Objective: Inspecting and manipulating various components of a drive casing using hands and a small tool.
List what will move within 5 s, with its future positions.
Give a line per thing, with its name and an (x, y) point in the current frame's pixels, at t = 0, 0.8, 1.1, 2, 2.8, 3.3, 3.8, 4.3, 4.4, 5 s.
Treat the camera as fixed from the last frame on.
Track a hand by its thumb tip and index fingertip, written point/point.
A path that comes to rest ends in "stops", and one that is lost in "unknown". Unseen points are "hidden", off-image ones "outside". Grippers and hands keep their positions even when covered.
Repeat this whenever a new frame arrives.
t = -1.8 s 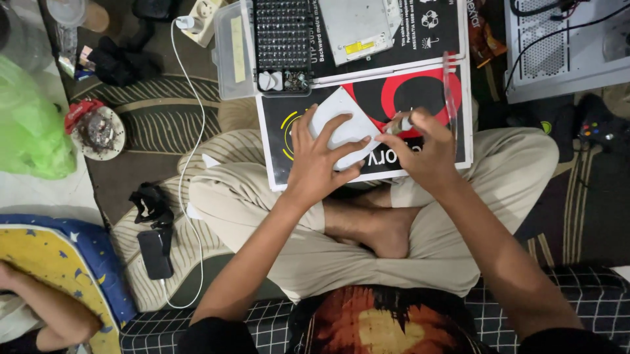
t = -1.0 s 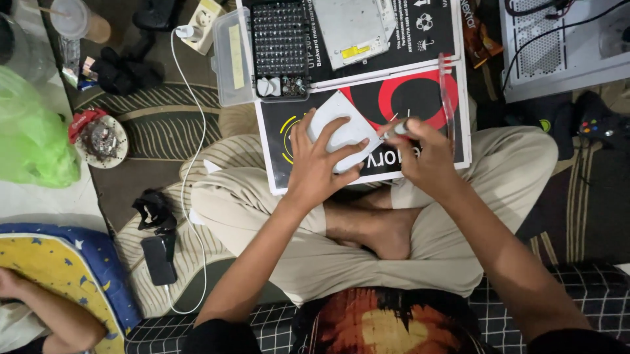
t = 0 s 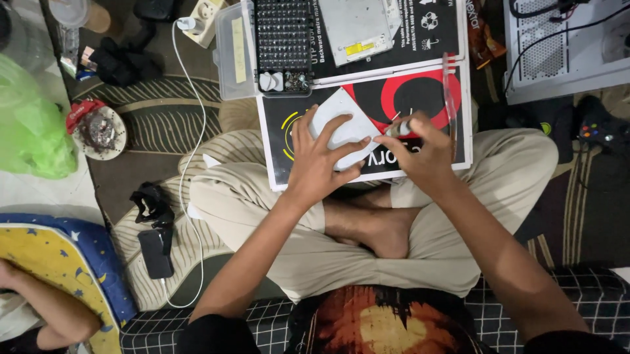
precision screwdriver: (398, 129) (397, 127) (398, 126) (446, 83) outside (405, 109) (394, 116) (392, 122) stops
left hand: (363, 162)/(366, 145) (362, 162)/(366, 145) (362, 162)/(366, 144) (366, 158)/(362, 128) (353, 141)/(333, 115) (350, 145)/(340, 125) (353, 148)/(348, 140) stops
right hand: (380, 140)/(403, 122) (382, 137)/(407, 113) (379, 139)/(403, 117) (435, 88)/(503, 50) outside (398, 113)/(444, 75) (384, 122)/(431, 83) (381, 127)/(431, 94) (379, 129)/(430, 96) (375, 132)/(425, 102)

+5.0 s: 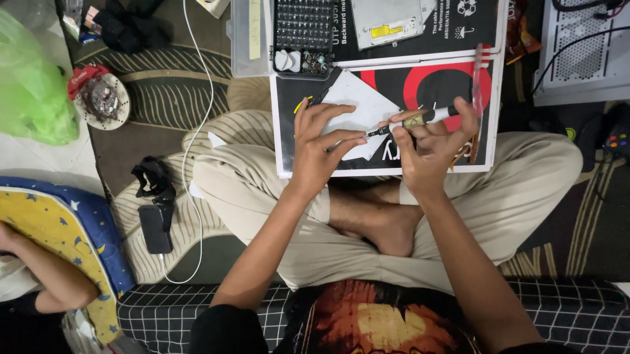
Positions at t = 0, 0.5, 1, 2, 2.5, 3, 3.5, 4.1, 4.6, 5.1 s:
precision screwdriver: (413, 121) (428, 133) (426, 153) (403, 152) (383, 150) (378, 150) (376, 152) (376, 149) (384, 152) (386, 149)
left hand: (367, 139)/(366, 133) (349, 129)/(341, 109) (381, 171)/(359, 116) (374, 159)/(365, 117) (374, 161)/(365, 119) stops
right hand: (395, 127)/(456, 99) (411, 138)/(481, 108) (405, 166)/(458, 137) (397, 161)/(429, 137) (373, 158)/(389, 136) (369, 161)/(376, 137) (376, 162)/(371, 135) (369, 163)/(369, 134) (369, 162)/(380, 137) (376, 161)/(395, 129)

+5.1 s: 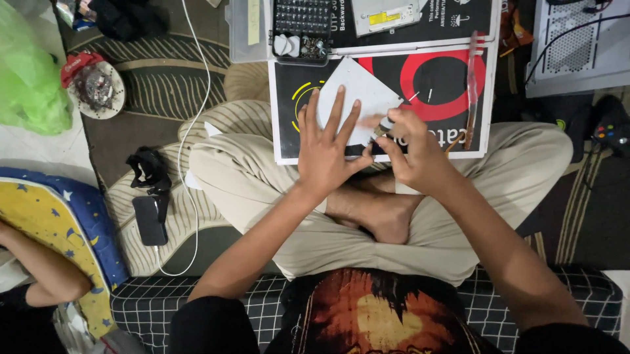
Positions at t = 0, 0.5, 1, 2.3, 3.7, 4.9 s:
precision screwdriver: (381, 129) (385, 131) (381, 133) (382, 135) (388, 130) (470, 8)
right hand: (371, 141)/(390, 107) (370, 143)/(397, 114) (367, 141)/(383, 114) (366, 144)/(380, 121) (361, 145)/(381, 124) (446, 14)/outside

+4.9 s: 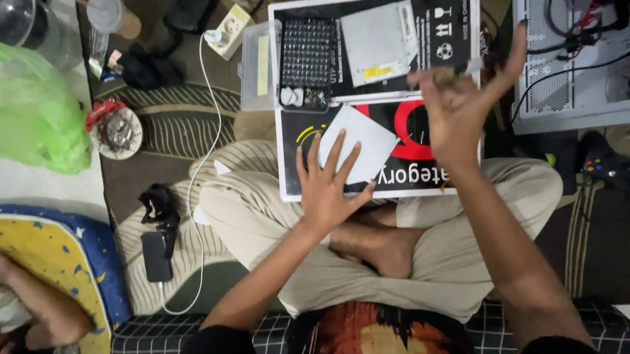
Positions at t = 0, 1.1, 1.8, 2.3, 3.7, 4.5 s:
precision screwdriver: (445, 75) (436, 33) (417, 125) (423, 125) (376, 76) (363, 77)
left hand: (375, 179)/(361, 144) (363, 171)/(352, 152) (369, 148)/(372, 140) (366, 144)/(370, 139) (361, 148)/(327, 119) (356, 144)/(330, 119)
right hand: (426, 77)/(510, 41) (415, 36)/(482, 1) (408, 123)/(464, 91) (412, 125)/(468, 100) (367, 81)/(411, 46) (356, 83)/(385, 52)

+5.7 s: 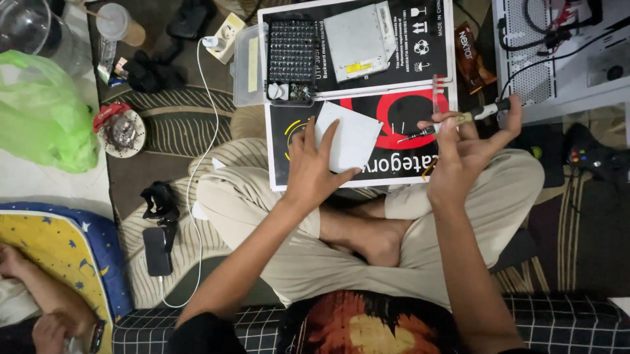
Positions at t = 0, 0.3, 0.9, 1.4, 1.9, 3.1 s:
slim silver optical drive casing: (345, 139) (348, 144) (360, 160) (363, 168) (364, 168) (351, 156)
precision screwdriver: (461, 119) (464, 124) (481, 128) (474, 128) (474, 131) (405, 100)
left hand: (358, 170)/(336, 121) (345, 170)/(328, 120) (304, 158)/(361, 149) (297, 166)/(361, 156) (297, 165)/(366, 157) (351, 197)/(343, 139)
right hand: (450, 118)/(514, 101) (457, 122)/(516, 104) (472, 128)/(529, 113) (464, 127)/(523, 114) (465, 130)/(521, 117) (393, 98)/(449, 76)

